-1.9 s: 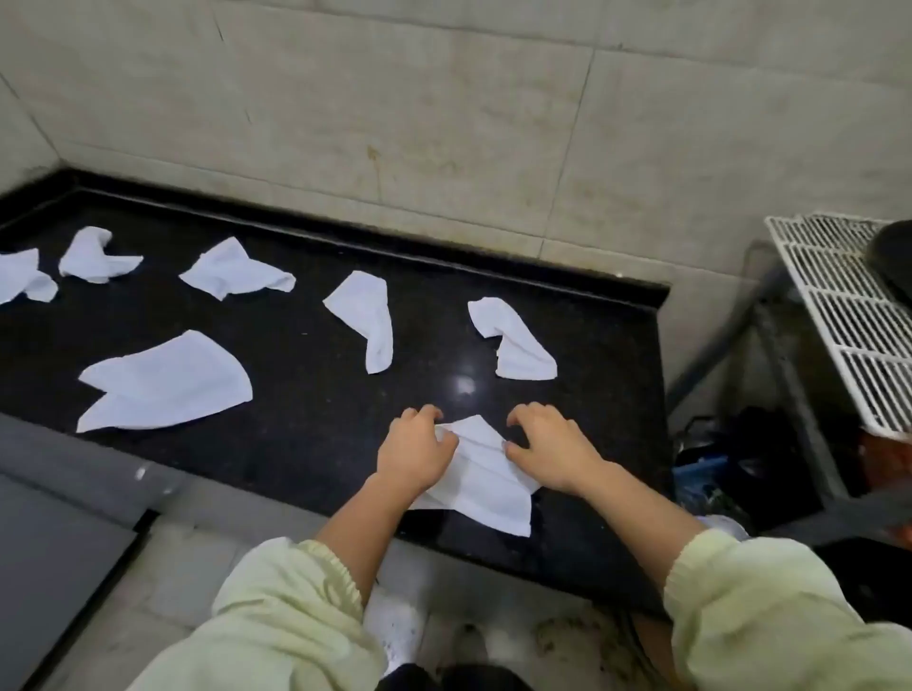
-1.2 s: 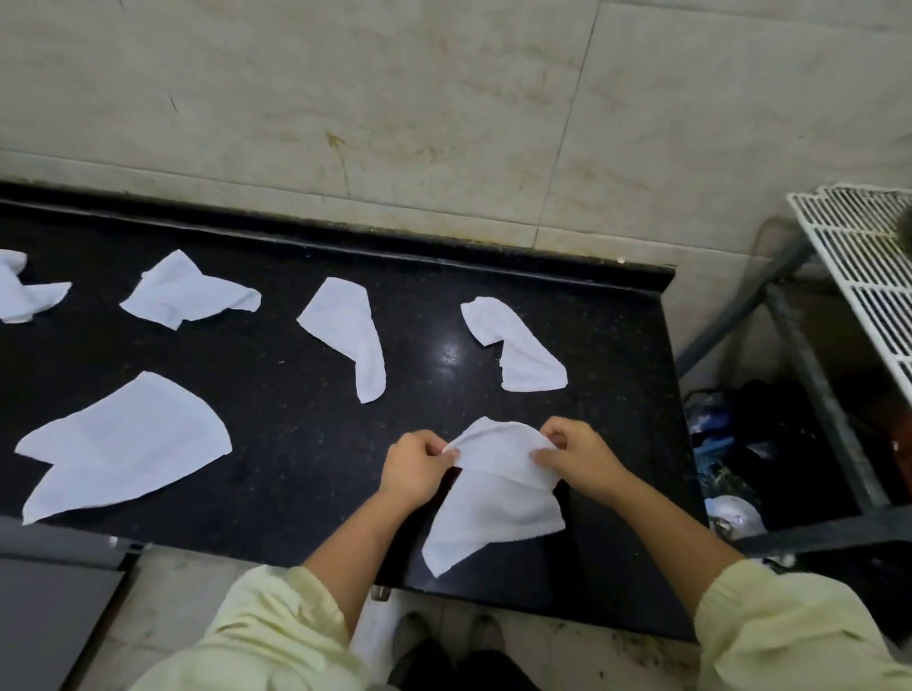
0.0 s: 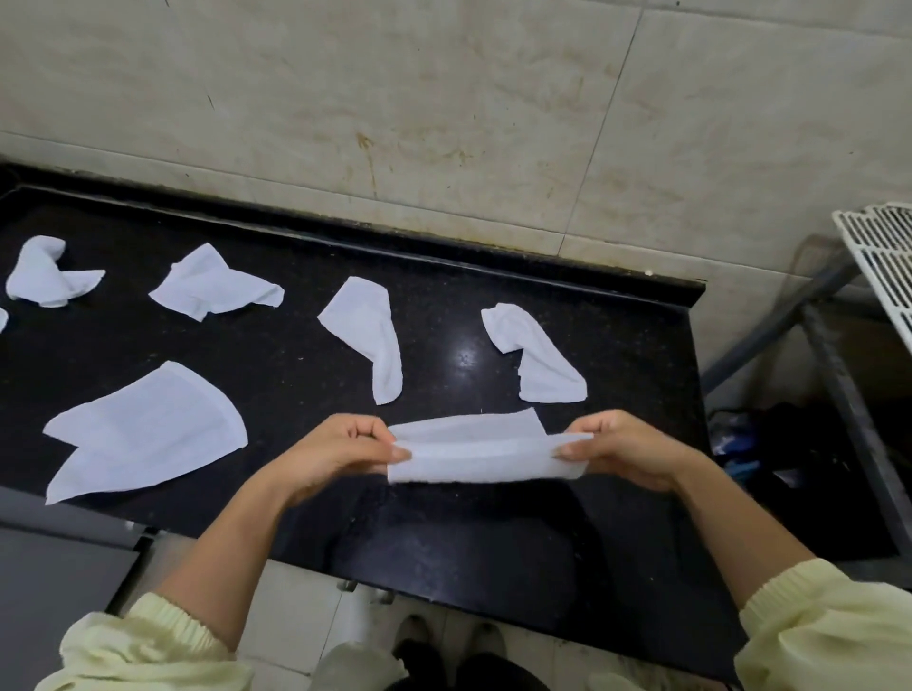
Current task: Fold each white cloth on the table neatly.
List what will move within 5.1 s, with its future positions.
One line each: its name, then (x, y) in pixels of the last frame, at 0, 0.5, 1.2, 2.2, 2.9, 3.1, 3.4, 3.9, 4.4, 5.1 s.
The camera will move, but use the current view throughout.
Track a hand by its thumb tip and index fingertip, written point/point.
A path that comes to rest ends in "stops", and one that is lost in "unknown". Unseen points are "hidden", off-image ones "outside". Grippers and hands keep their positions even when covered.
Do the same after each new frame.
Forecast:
white cloth: (479, 450) (477, 490) (473, 479) (473, 481) (472, 482) (472, 481) (451, 479) (422, 470) (423, 482) (427, 480)
left hand: (409, 463)/(397, 459) (411, 478)/(408, 487) (398, 444)/(392, 450) (411, 510)/(396, 495) (411, 510)/(397, 494) (407, 504)/(397, 493) (393, 466)/(399, 463) (379, 472)/(392, 470) (382, 471)/(387, 469) (385, 494)/(388, 458)
right hand: (559, 458)/(559, 454) (537, 483)/(543, 486) (533, 439)/(546, 454) (541, 511)/(566, 513) (541, 483)/(546, 491) (543, 472)/(547, 473) (503, 455)/(506, 453) (405, 472)/(411, 463) (411, 465)/(408, 467) (449, 480)/(460, 477)

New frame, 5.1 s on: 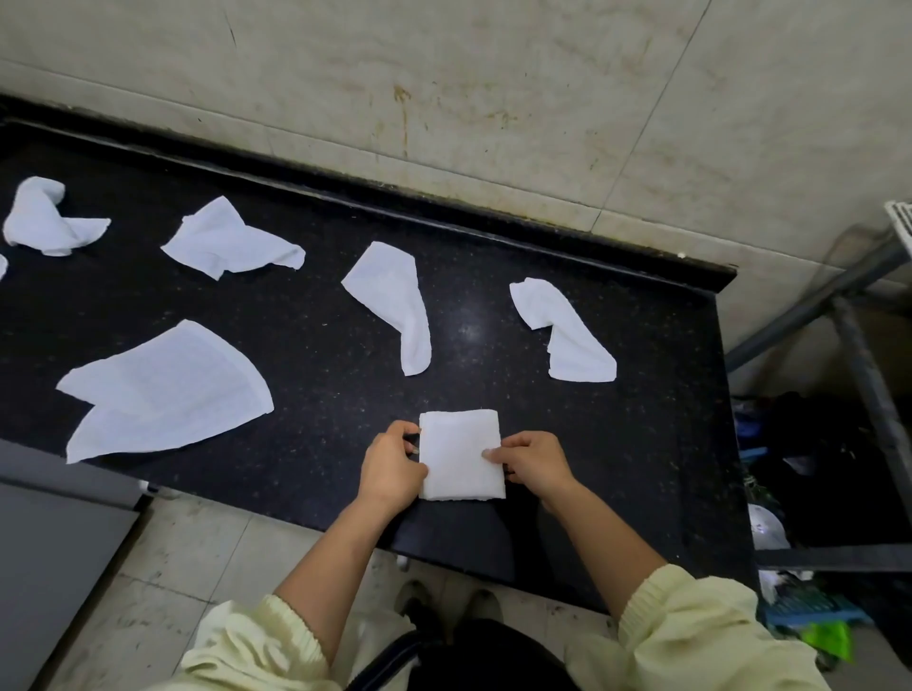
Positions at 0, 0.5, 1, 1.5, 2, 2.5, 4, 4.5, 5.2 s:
white cloth: (460, 454) (463, 441) (479, 430) (590, 374) outside outside outside outside hidden
left hand: (417, 466)/(418, 430) (429, 432)/(431, 446) (454, 437)/(457, 427) (557, 367)/(557, 339) (890, 263)/(892, 238) outside outside (740, 260)/(742, 249) (545, 373)/(548, 361)
right hand: (483, 455)/(494, 453) (479, 432)/(482, 425) (500, 433)/(503, 416) (611, 392)/(620, 365) outside outside outside (820, 253)/(840, 254) (594, 378)/(591, 366)

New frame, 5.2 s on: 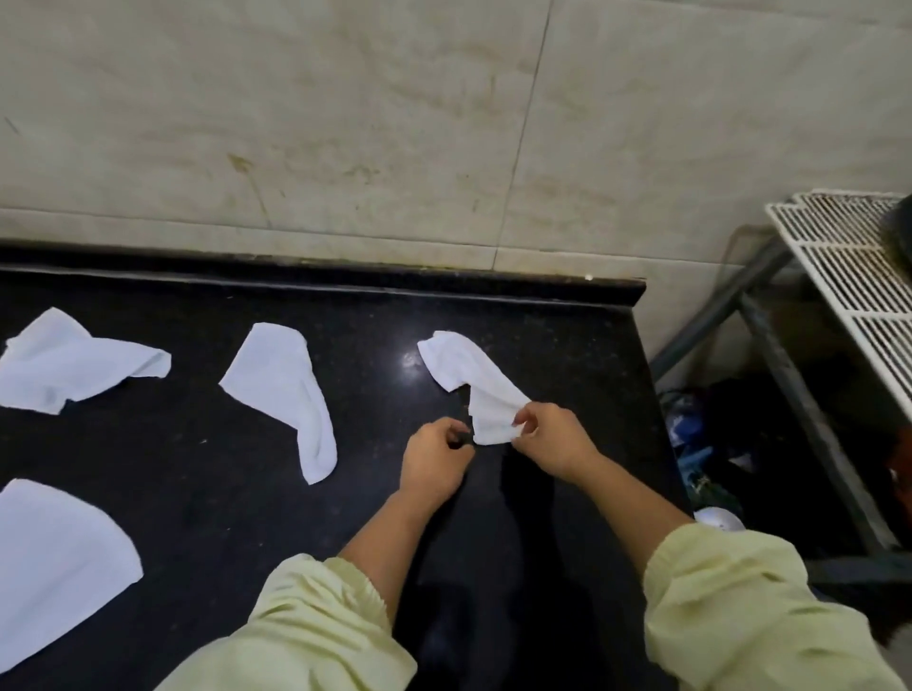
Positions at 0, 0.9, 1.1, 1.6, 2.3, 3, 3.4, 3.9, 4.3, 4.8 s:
white cloth: (477, 385) (478, 383) (481, 392) (479, 417) (445, 397) (444, 384) (451, 471) (447, 457) (447, 450) (447, 449)
left hand: (465, 447)/(468, 430) (483, 424)/(480, 427) (481, 397)/(483, 405) (445, 343)/(462, 354) (351, 350)/(365, 354) (333, 400)/(348, 393) (361, 535)/(365, 531) (364, 453)/(367, 458) (362, 435)/(368, 446) (363, 435)/(360, 443)
right hand: (520, 440)/(516, 424) (517, 422)/(522, 424) (518, 399)/(519, 400) (516, 401)/(530, 409) (526, 364)/(533, 369) (533, 371)/(536, 374) (545, 486)/(549, 482) (518, 430)/(523, 435) (510, 409)/(513, 417) (510, 407)/(524, 414)

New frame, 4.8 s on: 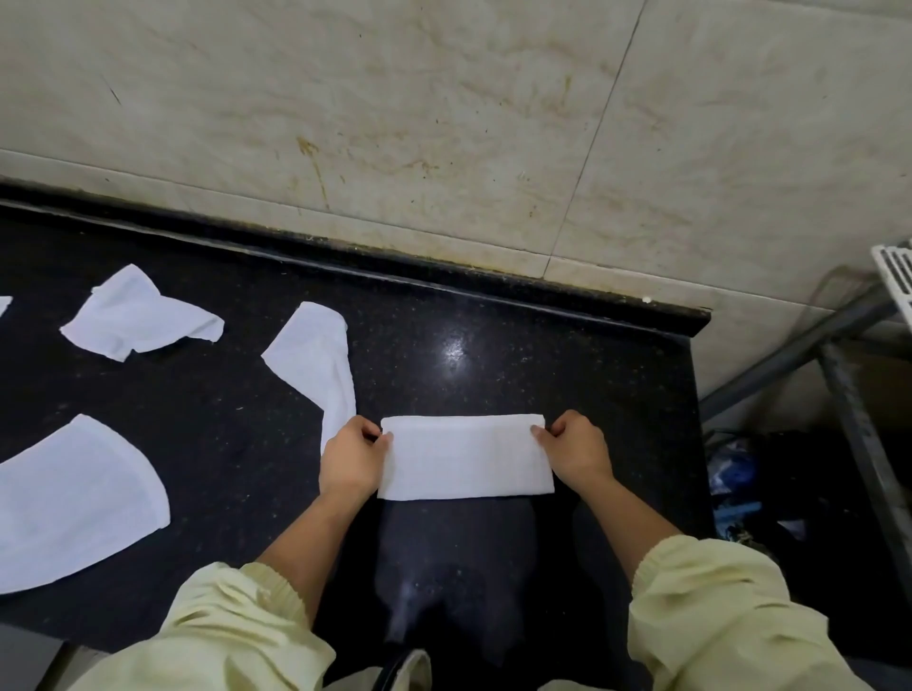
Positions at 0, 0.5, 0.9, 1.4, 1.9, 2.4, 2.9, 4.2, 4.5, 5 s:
white cloth: (466, 456) (463, 459) (462, 460) (462, 459) (446, 459) (416, 456) (413, 455) (418, 449) (425, 443) (468, 446)
left hand: (385, 429)/(380, 436) (397, 483)/(382, 456) (382, 489)/(385, 439) (376, 492)/(386, 454) (374, 487)/(389, 456) (381, 486)/(388, 454) (379, 486)/(386, 452) (393, 468)/(383, 439) (403, 447)/(410, 453) (443, 451)/(444, 420)
right hand: (537, 425)/(551, 435) (529, 482)/(554, 466) (540, 486)/(551, 482) (532, 451)/(538, 467) (490, 445)/(500, 436) (407, 450)/(414, 443) (396, 461)/(395, 458) (434, 439)/(438, 433) (437, 430)/(440, 421) (500, 448)/(501, 425)

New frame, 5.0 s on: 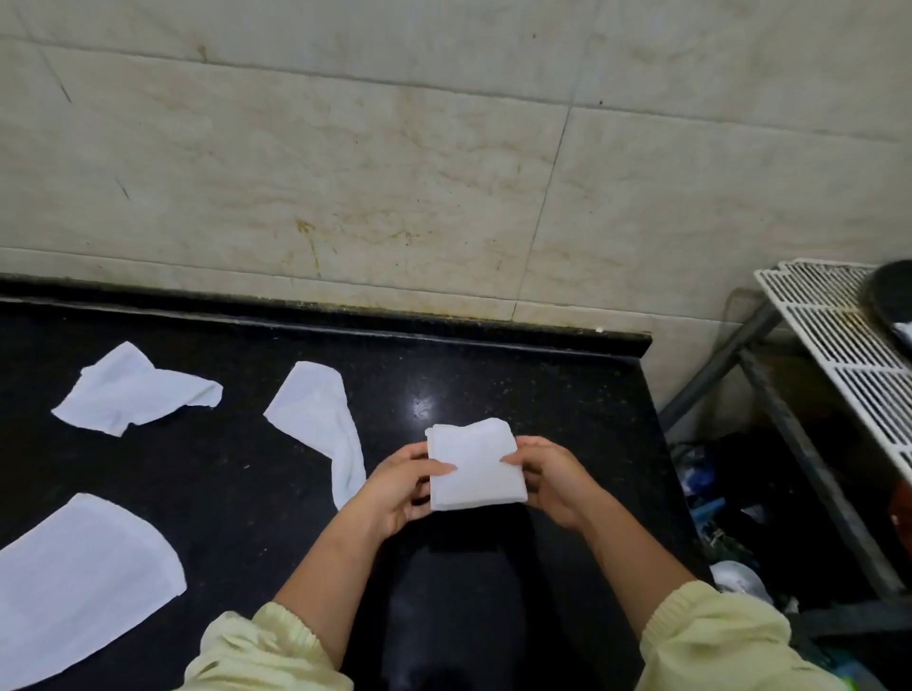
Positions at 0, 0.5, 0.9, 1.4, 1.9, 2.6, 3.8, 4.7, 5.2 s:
white cloth: (475, 464) (603, 397) (823, 334) outside outside outside hidden hidden hidden
left hand: (455, 470)/(449, 445) (574, 392)/(574, 369) (784, 331)/(780, 306) outside outside outside (340, 538)/(341, 527) (315, 470)/(320, 461) (329, 441)/(323, 436)
right hand: (503, 461)/(499, 443) (643, 404)/(634, 381) (884, 340)/(865, 315) outside outside outside (418, 515)/(421, 505) (355, 470)/(371, 460) (356, 472)/(361, 471)

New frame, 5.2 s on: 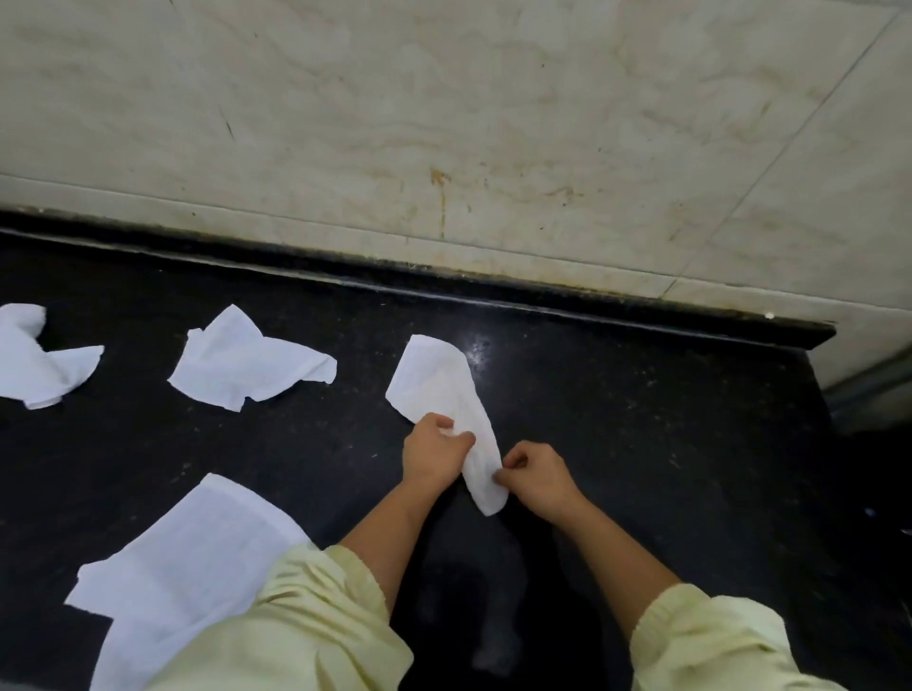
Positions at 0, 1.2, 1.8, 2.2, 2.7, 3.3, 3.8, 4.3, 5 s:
white cloth: (446, 406) (482, 403) (482, 324) (476, 411) (473, 487) (473, 464) (475, 444) stops
left hand: (467, 437)/(455, 427) (395, 375)/(396, 389) (387, 274)/(397, 277) (382, 396)/(382, 391) (403, 524)/(403, 528) (407, 480)/(406, 478) (407, 422)/(401, 443) (405, 408)/(394, 430) (405, 444)/(380, 463)
right hand: (497, 473)/(502, 473) (552, 380)/(548, 360) (575, 306)/(571, 294) (577, 385)/(561, 404) (592, 525)/(556, 532) (551, 474)/(554, 486) (549, 426)/(551, 442) (546, 411)/(553, 430) (549, 437)/(576, 462)

